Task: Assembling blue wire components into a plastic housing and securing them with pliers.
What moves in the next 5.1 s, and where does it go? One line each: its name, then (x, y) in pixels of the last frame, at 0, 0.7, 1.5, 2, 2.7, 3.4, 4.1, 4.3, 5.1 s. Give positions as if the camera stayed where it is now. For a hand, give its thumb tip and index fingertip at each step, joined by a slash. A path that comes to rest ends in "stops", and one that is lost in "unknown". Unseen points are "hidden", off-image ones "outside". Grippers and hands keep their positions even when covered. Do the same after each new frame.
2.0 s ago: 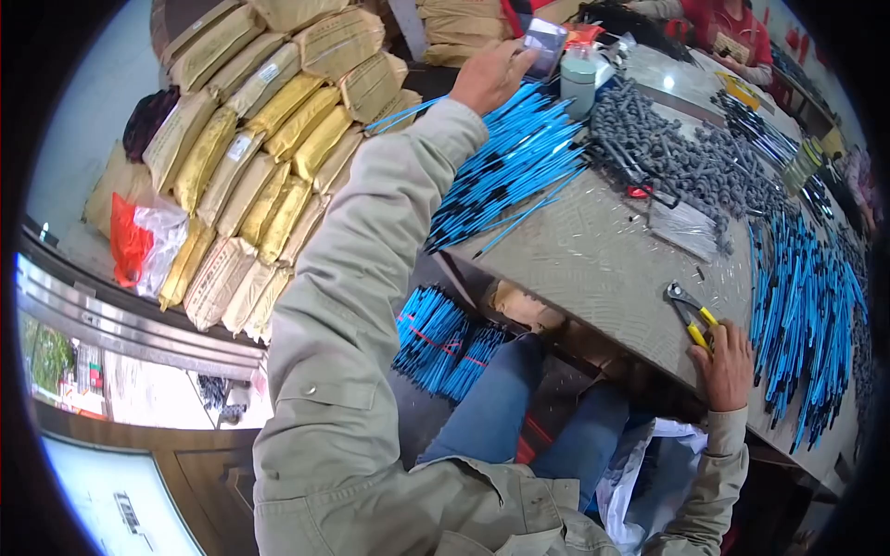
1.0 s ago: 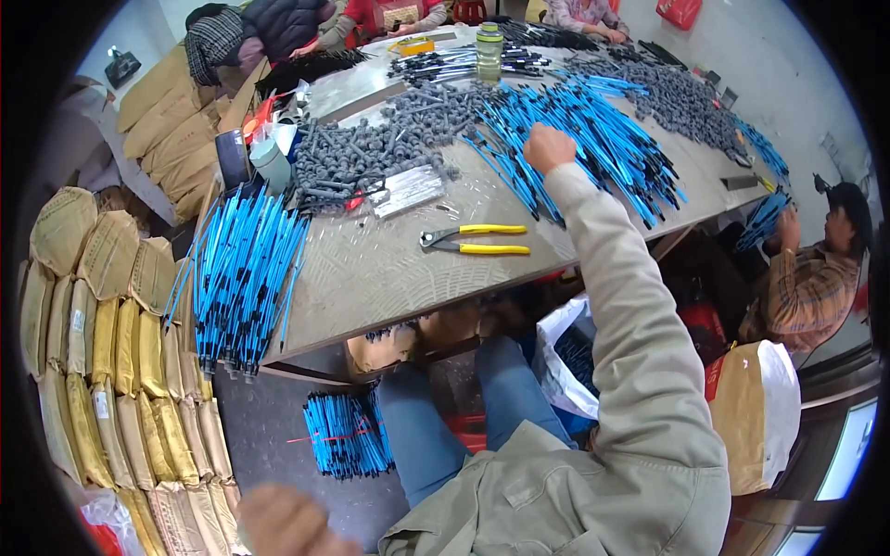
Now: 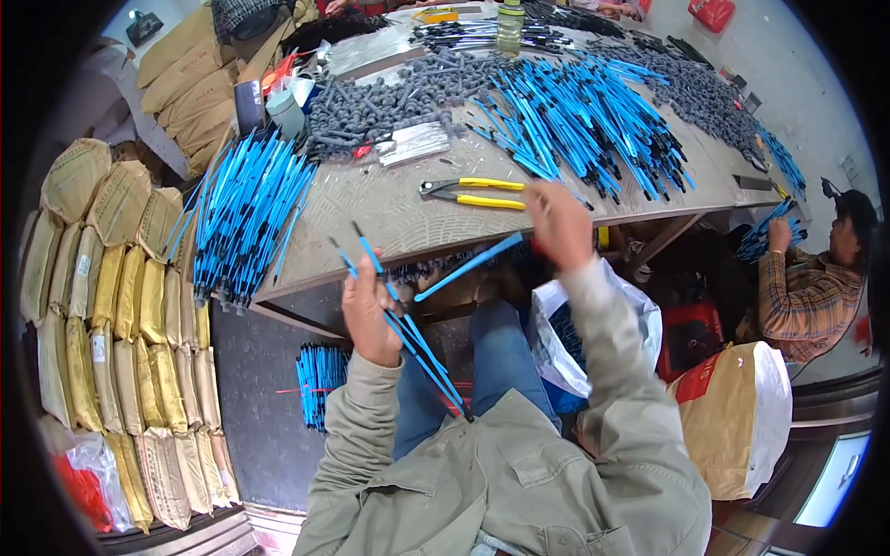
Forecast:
bundle of blue ribs with black tips: (403, 327) (370, 331) (395, 306) (387, 328) (418, 311) (387, 313) (433, 321) (417, 307) (372, 291)
left hand: (362, 264)/(377, 262) (325, 300)/(325, 291) (391, 286)/(388, 272) (378, 335)/(398, 312) (409, 285)/(425, 277) (377, 295)/(382, 286) (434, 295)/(455, 298) (412, 276)/(436, 269) (319, 254)/(324, 248)
right hand: (528, 209)/(529, 197) (566, 168)/(576, 158) (456, 340)/(452, 339) (535, 124)/(545, 122) (464, 343)/(448, 342) (494, 168)/(488, 173) (516, 147)/(524, 150) (493, 169)/(499, 170) (491, 283)/(496, 277)

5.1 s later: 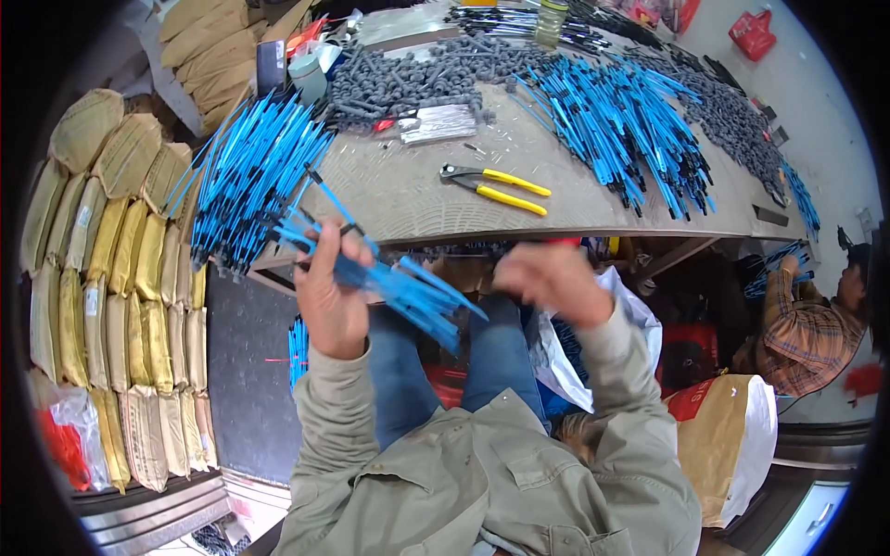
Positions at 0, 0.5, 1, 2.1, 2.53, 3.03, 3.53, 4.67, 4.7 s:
bundle of blue ribs with black tips: (378, 275) (397, 310) (426, 309) (412, 285) (407, 278) (388, 290) (445, 306) (434, 332) (436, 328)
left hand: (326, 230)/(332, 223) (351, 295)/(379, 288) (424, 284)/(437, 267) (406, 277)/(411, 261) (397, 243)/(406, 228) (385, 252)/(380, 239) (460, 294)/(448, 272) (415, 311)/(427, 293) (417, 310)/(429, 292)
right hand: (504, 280)/(509, 274) (562, 107)/(570, 108) (615, 195)/(627, 195) (609, 119)/(625, 123) (560, 239)/(549, 204) (516, 340)/(492, 321) (497, 346)/(509, 320) (635, 245)/(632, 255) (633, 262)/(631, 273)

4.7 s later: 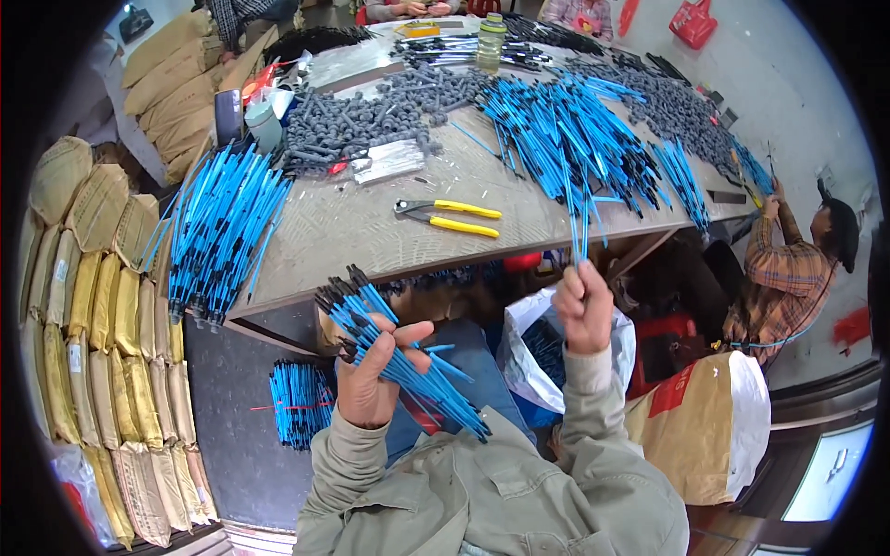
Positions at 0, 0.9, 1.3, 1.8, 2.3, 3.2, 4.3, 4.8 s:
bundle of blue ribs with black tips: (400, 356) (402, 330) (411, 345) (427, 379) (432, 351) (344, 329) (370, 325) (381, 270)
left hand: (380, 342)/(389, 324) (404, 334)/(403, 305) (449, 378)/(444, 351) (461, 402)/(461, 386) (461, 374)/(462, 356) (354, 273)/(378, 242) (361, 349)/(399, 340) (409, 304)/(416, 283)
right hand: (583, 266)/(583, 276) (487, 414)/(477, 400) (490, 363)/(481, 352) (424, 402)/(416, 386) (444, 353)/(418, 310) (434, 334)/(339, 366) (441, 219)/(371, 240) (401, 150)/(400, 142)

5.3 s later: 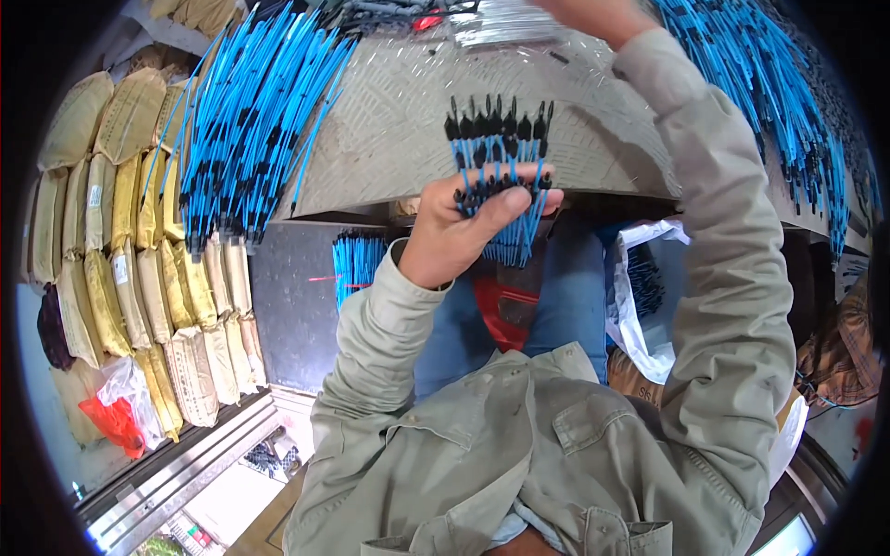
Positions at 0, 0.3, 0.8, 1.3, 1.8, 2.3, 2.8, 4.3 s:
bundle of blue ribs with black tips: (501, 174) (480, 187) (485, 188) (484, 184) (483, 183) (486, 184) (489, 183) (493, 180)
thin silver wire: hidden (530, 146) (543, 167) (554, 187) (528, 174) (519, 169) (519, 164) (507, 168)
left hand: (516, 210)/(531, 176) (508, 210)/(526, 182) (505, 220)/(520, 190) (512, 219)/(526, 191) (508, 220)/(525, 190) (511, 221)/(527, 192) (512, 220)/(531, 190) (520, 234)/(532, 190)
right hand: outside (597, 161)/(566, 150) (541, 206)/(518, 165) (583, 191)/(564, 173) (591, 199)/(559, 170) (593, 189)/(552, 166) (570, 191)/(539, 165) (571, 182)/(547, 167)

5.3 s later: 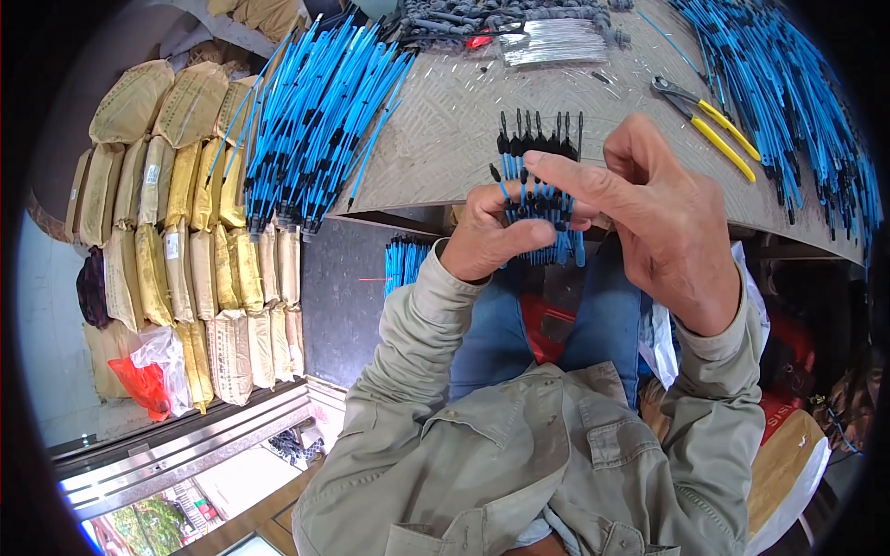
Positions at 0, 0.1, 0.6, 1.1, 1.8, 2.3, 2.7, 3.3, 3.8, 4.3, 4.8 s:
thin silver wire: (535, 182) (536, 183) (532, 174) (515, 185) (499, 196) (551, 155) (504, 155) (509, 157) (525, 167) (524, 167) (517, 165)
left hand: (550, 226)/(570, 193) (545, 212)/(569, 188) (547, 217)/(569, 195) (566, 244)/(572, 214) (564, 229)/(575, 208) (573, 210)/(584, 191) (568, 213)/(577, 203) (567, 213)/(575, 199) (569, 223)/(585, 199) (572, 224)/(586, 201) (575, 221)/(583, 208)
right hand: (621, 209)/(556, 167) (620, 209)/(554, 170) (602, 204)/(544, 169) (574, 201)/(524, 156) (541, 117)/(514, 101) (557, 26)/(562, 28) (618, 134)/(599, 123) (632, 148)/(604, 126) (637, 133)/(615, 119) (633, 136)/(619, 126) (608, 137)/(609, 139)

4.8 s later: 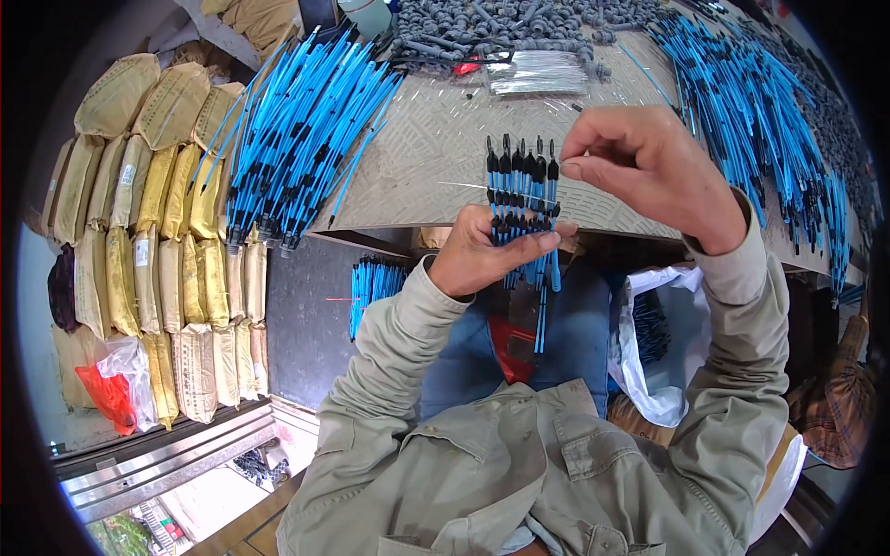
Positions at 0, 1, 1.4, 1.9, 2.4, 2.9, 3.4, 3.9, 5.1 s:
bundle of blue ribs with black tips: (523, 208) (521, 209) (521, 208) (519, 211) (515, 207) (518, 205) (520, 209) (515, 215) (504, 225)
thin silver wire: (501, 190) (493, 197) (495, 190) (499, 195) (501, 194) (522, 193) (521, 199) (495, 197) (484, 223)
thin silver wire: (559, 161) (547, 159) (555, 173) (551, 174) (551, 177) (535, 161) (531, 167) (529, 161) (520, 179)
left hand: (553, 245)/(561, 232) (545, 249)/(550, 240) (543, 248)/(548, 241) (544, 254)/(541, 240) (546, 255)/(549, 239) (549, 254)/(558, 231) (549, 254)/(558, 234) (541, 256)/(555, 233) (535, 264)/(546, 235)
right hand: (590, 167)/(591, 169) (567, 175)/(549, 168) (567, 185)/(548, 174) (561, 190)/(556, 188) (560, 189)/(555, 183) (552, 178)/(545, 169) (540, 185)/(537, 175) (536, 178)/(537, 167) (534, 194)/(541, 192)

